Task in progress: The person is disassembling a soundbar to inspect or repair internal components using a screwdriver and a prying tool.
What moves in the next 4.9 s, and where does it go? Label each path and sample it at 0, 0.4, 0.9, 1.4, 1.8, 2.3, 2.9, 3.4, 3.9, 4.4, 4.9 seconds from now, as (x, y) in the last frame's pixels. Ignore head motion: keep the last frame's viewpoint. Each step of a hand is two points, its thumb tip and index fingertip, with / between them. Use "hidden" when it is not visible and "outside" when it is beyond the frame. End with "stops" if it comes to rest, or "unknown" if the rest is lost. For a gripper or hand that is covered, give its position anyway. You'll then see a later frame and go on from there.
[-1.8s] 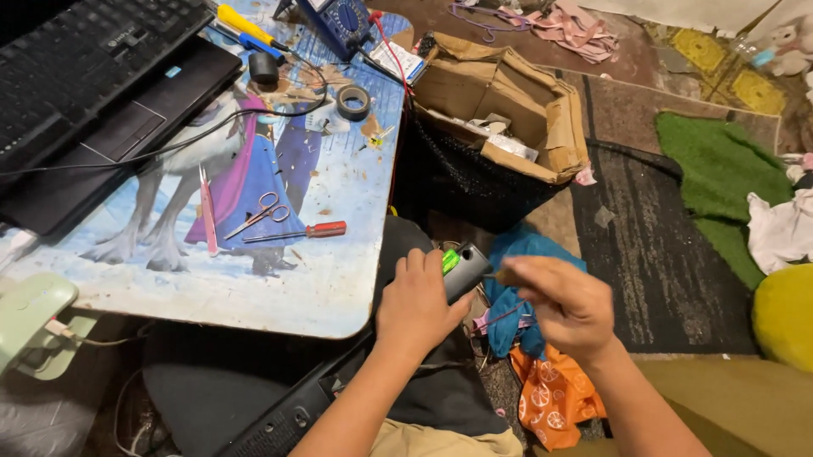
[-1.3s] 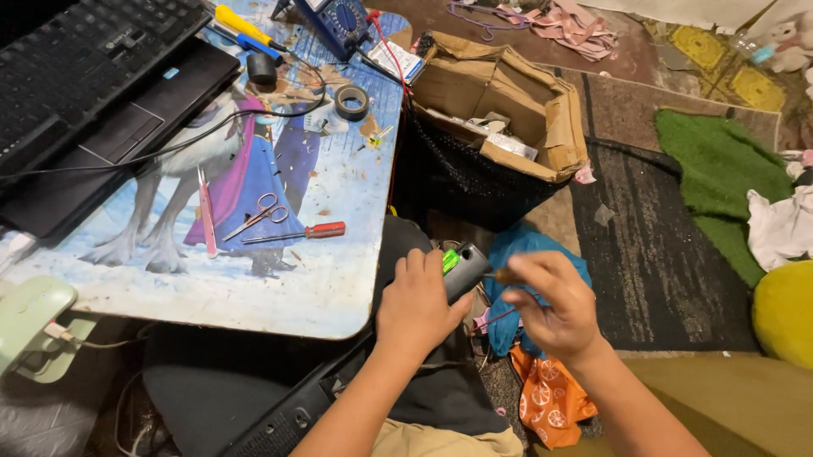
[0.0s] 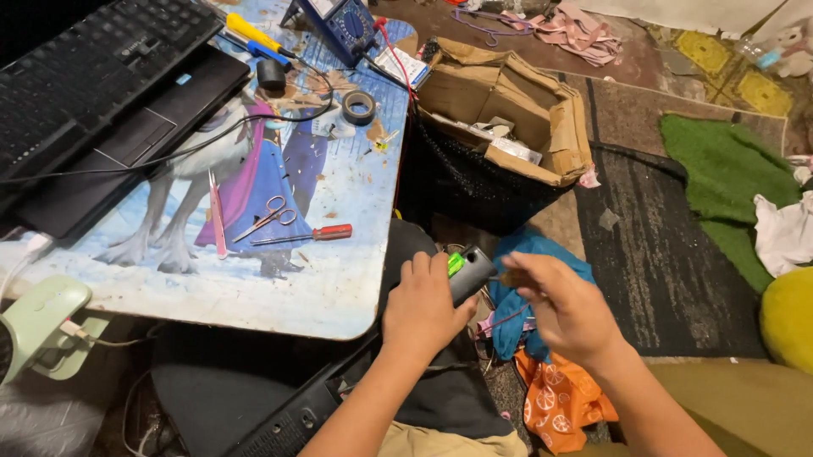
green lighter with flashlight: (455, 264) (454, 264) (454, 263) (455, 264) (455, 265) (455, 265) (458, 266) (461, 270) (465, 276) (474, 336) (457, 381)
dark-handled screwdriver: (516, 278) (517, 278) (519, 279) (517, 281) (519, 281) (528, 284) (528, 281) (536, 290) (554, 296) (516, 333) (498, 372)
left hand: (474, 305)/(441, 264) (475, 304)/(441, 263) (474, 301)/(442, 264) (473, 305)/(441, 264) (475, 302)/(442, 264) (472, 305)/(442, 265) (474, 308)/(444, 265) (472, 310)/(446, 267) (483, 308)/(451, 271) (463, 348)/(469, 322) (442, 392)/(441, 378)
right hand: (520, 289)/(511, 256) (523, 289)/(514, 249) (511, 293)/(522, 240) (533, 298)/(506, 253) (521, 284)/(529, 260) (498, 303)/(497, 301) (508, 291)/(493, 276) (507, 289)/(491, 284) (565, 308)/(542, 301) (483, 344)/(471, 306) (465, 382)/(459, 369)

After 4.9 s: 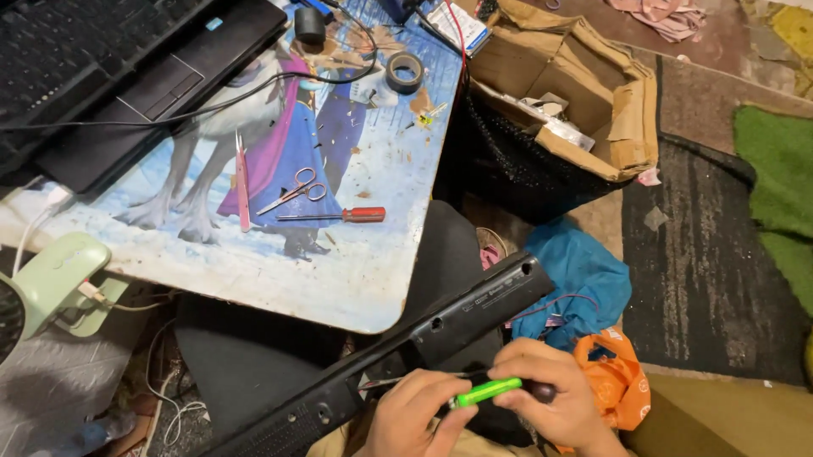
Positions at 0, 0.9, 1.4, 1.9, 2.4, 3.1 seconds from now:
long black soundbar: (318, 400) (318, 400) (251, 449) (295, 408) (296, 403) (325, 384)
green lighter with flashlight: (486, 391) outside (264, 430) (311, 376) (341, 400) outside
dark-handled screwdriver: (533, 388) (476, 382) (491, 336) (550, 317) (549, 314) (559, 306)
left hand: (469, 401)/(469, 385) outside (274, 442)/(269, 405) (314, 389)/(334, 357) (331, 400)/(344, 376) outside/(182, 444)
right hand: (495, 393)/(489, 377) (460, 389)/(456, 369) (486, 341)/(462, 288) (534, 323)/(524, 268) (531, 322)/(522, 267) (537, 318)/(531, 257)

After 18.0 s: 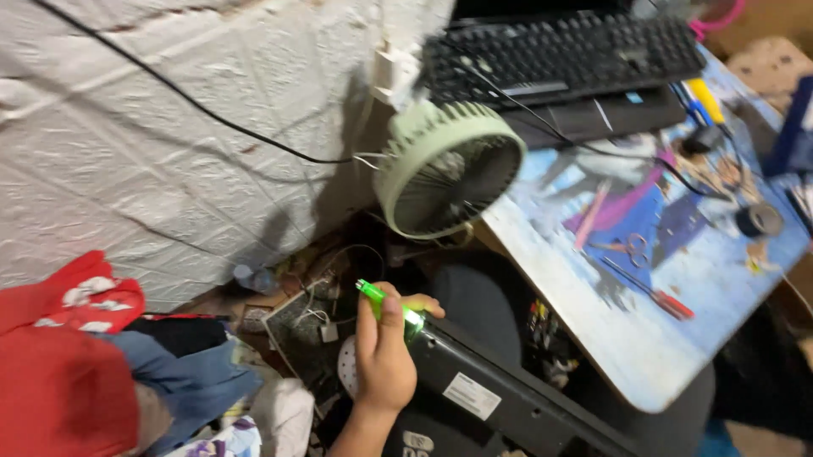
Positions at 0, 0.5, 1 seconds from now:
long black soundbar: (546, 416) outside outside
green lighter with flashlight: (387, 305) (445, 313) (451, 301)
left hand: (387, 298)/(406, 300) (450, 309)/(459, 313) (460, 300)/(463, 299)

